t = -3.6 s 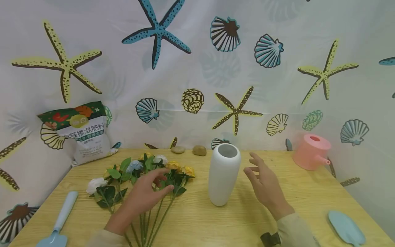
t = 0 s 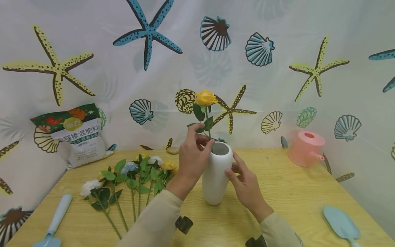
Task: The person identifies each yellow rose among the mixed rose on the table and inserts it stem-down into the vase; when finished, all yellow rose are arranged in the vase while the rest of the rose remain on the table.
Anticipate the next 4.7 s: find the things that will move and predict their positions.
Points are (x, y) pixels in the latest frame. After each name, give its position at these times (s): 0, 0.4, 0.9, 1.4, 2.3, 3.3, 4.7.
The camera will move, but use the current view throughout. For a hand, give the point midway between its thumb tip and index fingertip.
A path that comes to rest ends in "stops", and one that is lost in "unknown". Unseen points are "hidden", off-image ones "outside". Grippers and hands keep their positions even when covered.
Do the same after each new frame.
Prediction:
yellow rose: (207, 117) (220, 126) (227, 135) stops
yellow rose: (164, 176) (164, 176) (164, 176) (164, 176) (160, 180) (147, 159) (158, 105)
left hand: (203, 131) (202, 128) (192, 129) (156, 165) (156, 194) (153, 166) (171, 116)

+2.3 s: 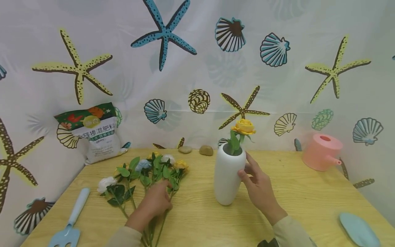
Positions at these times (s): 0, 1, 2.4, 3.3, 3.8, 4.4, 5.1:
yellow rose: (175, 178) (164, 156) (177, 105) (181, 85) (197, 100) (225, 125) (229, 127)
left hand: (169, 191) (166, 164) (186, 115) (192, 104) (204, 118) (219, 134) (223, 141)

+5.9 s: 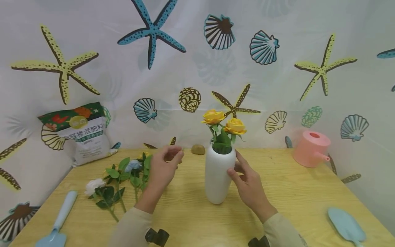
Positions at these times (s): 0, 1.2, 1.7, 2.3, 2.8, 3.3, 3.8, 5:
yellow rose: (143, 168) (143, 168) (145, 170) (144, 161) (145, 139) (143, 118) (144, 101) (197, 106)
left hand: (179, 149) (144, 175) (142, 178) (144, 170) (152, 151) (158, 129) (164, 115) (202, 129)

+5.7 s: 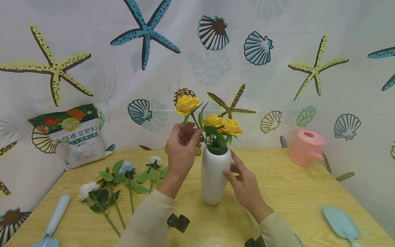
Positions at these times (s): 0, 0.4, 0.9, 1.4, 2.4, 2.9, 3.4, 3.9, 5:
yellow rose: (194, 119) (200, 123) (202, 128) (203, 133) stops
yellow rose: (109, 179) (109, 179) (109, 179) (109, 179) (109, 179) (109, 179) (108, 181) (107, 169) (128, 111)
left hand: (194, 129) (199, 134) (201, 142) (184, 144) (110, 172) (116, 185) (116, 190) (113, 180) (149, 124)

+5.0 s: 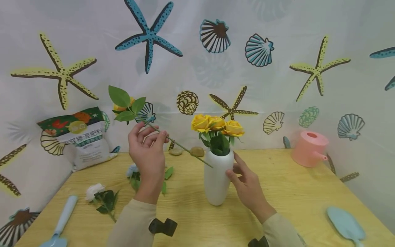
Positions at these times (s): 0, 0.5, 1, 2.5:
yellow rose: (133, 113) (125, 97) (128, 91) (191, 116)
left hand: (152, 125) (148, 110) (151, 107) (195, 130)

